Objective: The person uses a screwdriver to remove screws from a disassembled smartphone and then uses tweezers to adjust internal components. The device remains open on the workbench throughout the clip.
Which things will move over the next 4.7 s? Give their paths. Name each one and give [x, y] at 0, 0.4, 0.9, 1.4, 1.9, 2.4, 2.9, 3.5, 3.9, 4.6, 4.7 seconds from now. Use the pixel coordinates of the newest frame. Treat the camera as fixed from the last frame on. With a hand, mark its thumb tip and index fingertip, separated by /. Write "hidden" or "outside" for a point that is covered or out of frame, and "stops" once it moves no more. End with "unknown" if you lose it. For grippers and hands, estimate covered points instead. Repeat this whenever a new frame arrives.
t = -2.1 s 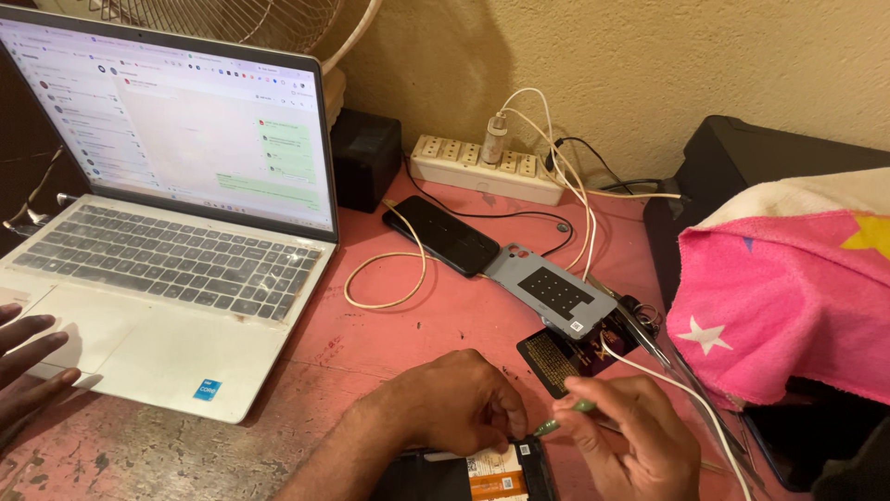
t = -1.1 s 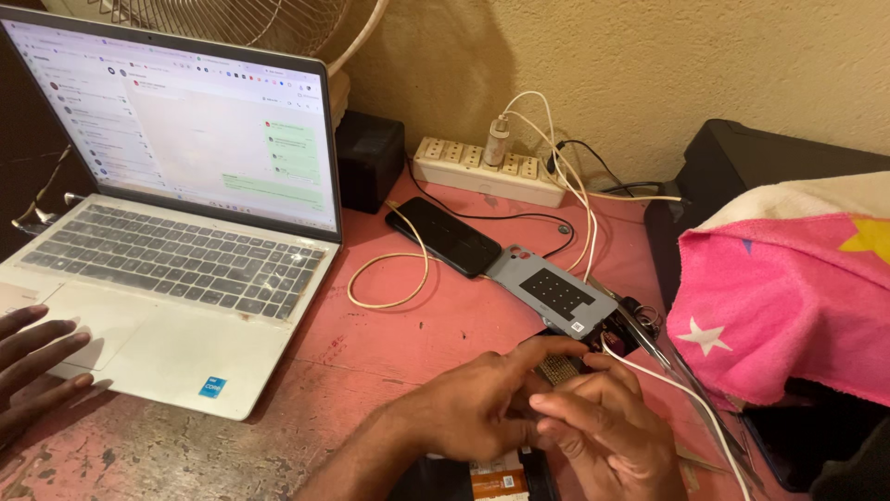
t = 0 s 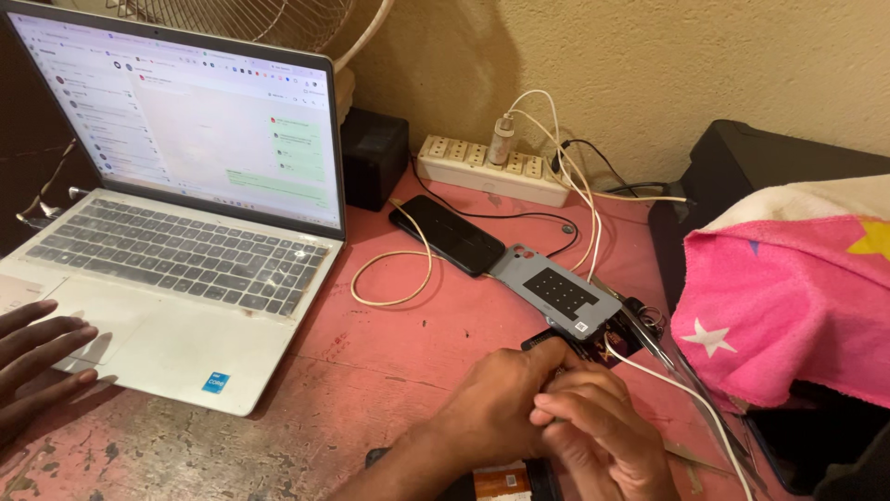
green precision screwdriver: hidden [549, 425] [551, 425] [550, 429] [598, 409] [609, 406] [595, 390] [593, 394] [570, 429] hidden hidden
left hand: [572, 435]/[576, 362] [502, 432]/[505, 425] [509, 438]/[519, 434] [515, 451]/[515, 436] [518, 441]/[515, 438] [523, 431]/[514, 414] [516, 436]/[506, 429] [504, 383]/[523, 367] [512, 472]/[538, 460] [539, 477]/[558, 464] [544, 482]/[551, 471]
right hand: [542, 443]/[546, 403] [563, 425]/[559, 400] [563, 430]/[559, 397] [559, 465]/[570, 418] [623, 413]/[631, 370] [628, 398]/[640, 360] [618, 382]/[636, 346] [614, 386]/[630, 346] [576, 415]/[587, 377] [543, 468]/[555, 427] [545, 463]/[542, 429]

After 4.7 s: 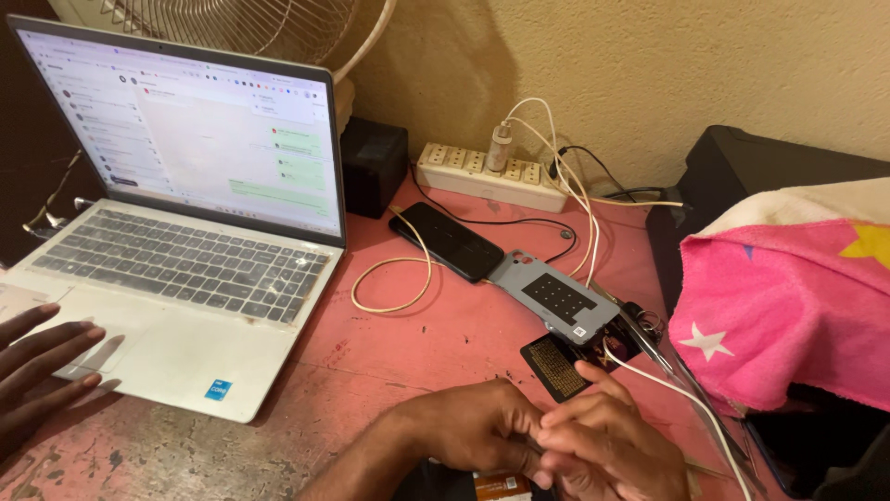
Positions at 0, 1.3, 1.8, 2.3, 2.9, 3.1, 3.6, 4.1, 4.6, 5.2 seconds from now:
green precision screwdriver: hidden [558, 453] [551, 461] [576, 443] [586, 427] [583, 430] [583, 430] [578, 437] [576, 445] [577, 450]
left hand: [547, 488]/[553, 477] [553, 500]/[540, 453] [496, 440]/[513, 428] [523, 476]/[535, 467] [505, 402]/[507, 388] [498, 370]/[486, 366] [525, 462]/[541, 455] [526, 464]/[546, 466] [532, 469]/[548, 464] [593, 479]/[560, 445]
right hand: [547, 469]/[544, 435] [569, 472]/[562, 434] [563, 469]/[555, 453] [587, 442]/[570, 406] [597, 419]/[600, 377] [593, 420]/[594, 378] [595, 420]/[600, 376] [588, 432]/[583, 389] [587, 431]/[585, 393] [572, 493]/[564, 457]

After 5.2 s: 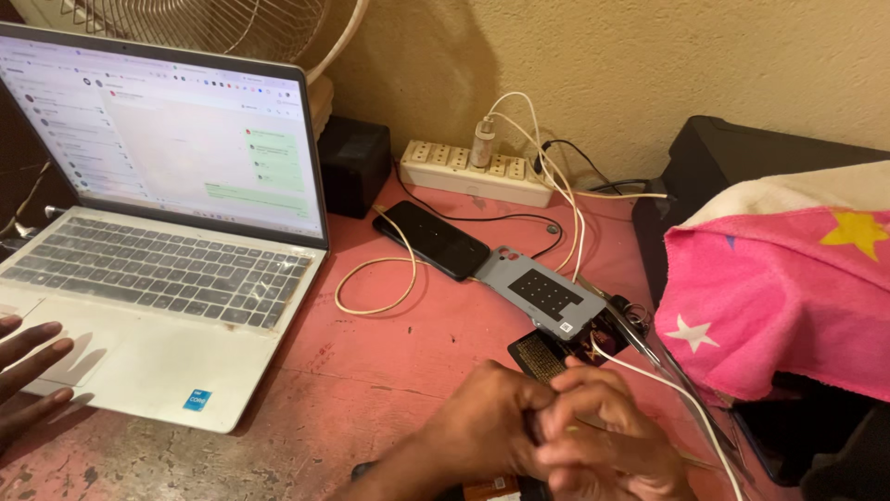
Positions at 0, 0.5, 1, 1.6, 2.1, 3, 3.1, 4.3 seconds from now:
green precision screwdriver: [562, 443] [563, 447] [557, 449] [550, 450] [553, 450] [603, 415] [627, 394] [568, 444]
left hand: [579, 471]/[546, 439] [554, 451]/[547, 391] [556, 449]/[557, 384] [550, 460]/[579, 352] [543, 478]/[542, 383] [529, 471]/[523, 455] [535, 457]/[523, 444] [514, 468]/[533, 472]
right hand: [558, 486]/[549, 451] [566, 460]/[553, 437] [569, 462]/[564, 443] [564, 467]/[561, 446] [572, 470]/[567, 431] [626, 406]/[623, 380] [662, 387]/[668, 357] [569, 429]/[567, 391]

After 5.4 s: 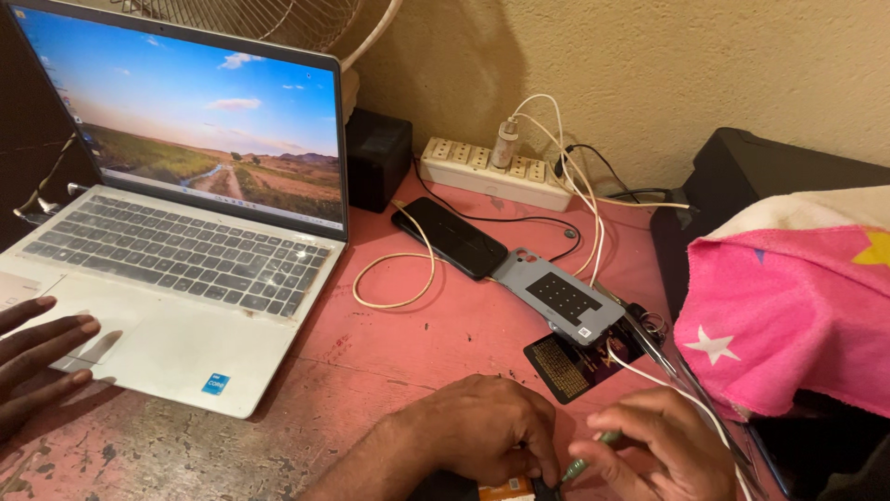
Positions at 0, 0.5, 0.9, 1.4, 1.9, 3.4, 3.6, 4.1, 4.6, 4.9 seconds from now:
green precision screwdriver: [584, 461] [564, 455] [566, 455] [568, 456] [570, 457] [588, 470] [578, 474] [555, 483] [559, 480] [591, 450]
left hand: [524, 477]/[553, 488] [555, 490]/[585, 442] [568, 470]/[604, 365] [566, 481]/[609, 365] [571, 497]/[592, 383] [563, 498]/[607, 389] [570, 499]/[607, 390] [534, 492]/[534, 469] [529, 469]/[528, 465] [526, 458]/[529, 456]
right hand: [578, 447]/[599, 417] [571, 478]/[580, 445] [575, 480]/[575, 447] [567, 496]/[561, 482] [588, 470]/[581, 423] [593, 489]/[593, 443] [581, 483]/[582, 461] [582, 489]/[571, 478] [582, 490]/[568, 471] [574, 487]/[555, 463]

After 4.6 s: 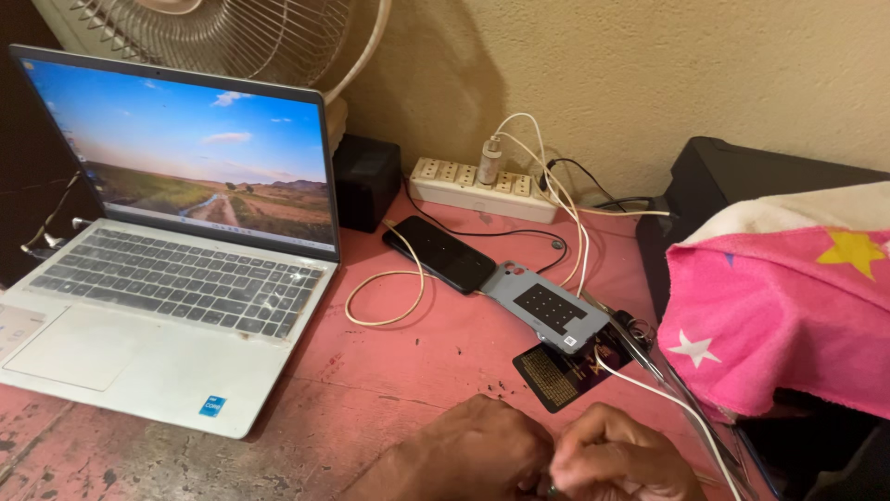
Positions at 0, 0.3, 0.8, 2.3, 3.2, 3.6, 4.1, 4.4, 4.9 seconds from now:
green precision screwdriver: [552, 488] [583, 458] [631, 409] [564, 457] hidden hidden hidden hidden [544, 497]
left hand: [523, 479]/[522, 474] [520, 468]/[523, 465] [549, 476]/[553, 459] [527, 498]/[534, 493] outside/[598, 392] outside/[593, 384] outside/[586, 371] outside/[594, 392] [492, 380]/[536, 350]
right hand: [576, 498]/[560, 479] [567, 495]/[548, 471] [663, 398]/[677, 352] [575, 446]/[567, 406] [550, 497]/[551, 474] outside/[545, 485] outside/[558, 479] outside/[565, 480] outside/[555, 484]

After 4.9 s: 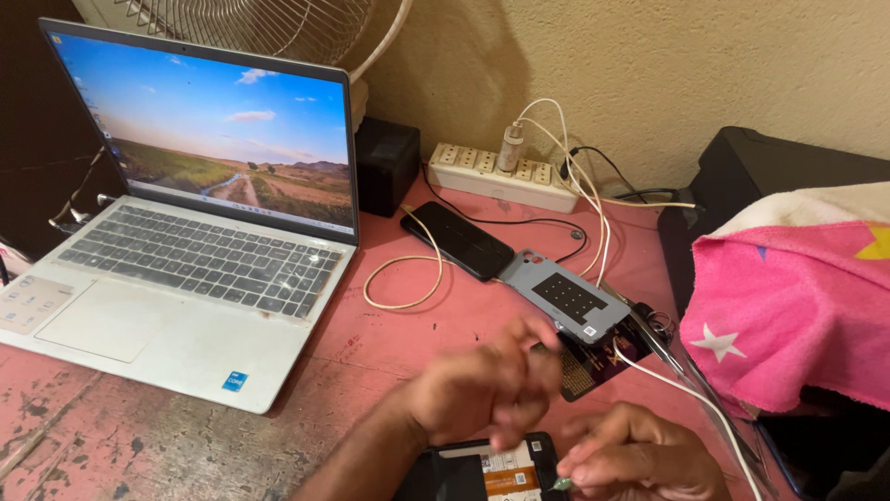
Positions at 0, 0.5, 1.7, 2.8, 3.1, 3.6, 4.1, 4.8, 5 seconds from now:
green precision screwdriver: [562, 484] [577, 480] hidden [602, 433] [600, 470] [592, 472] [590, 477] hidden hidden
left hand: [517, 365]/[559, 338] [533, 486]/[552, 478] [541, 489]/[551, 483] [507, 371]/[522, 362] outside/[575, 500] outside/[565, 498] outside/[567, 499] outside outside/[592, 491]
right hand: [582, 490]/[575, 472] [597, 466]/[584, 442] outside [624, 414]/[617, 374] [611, 450]/[594, 421] [602, 449]/[588, 425] [593, 463]/[584, 441] outside outside

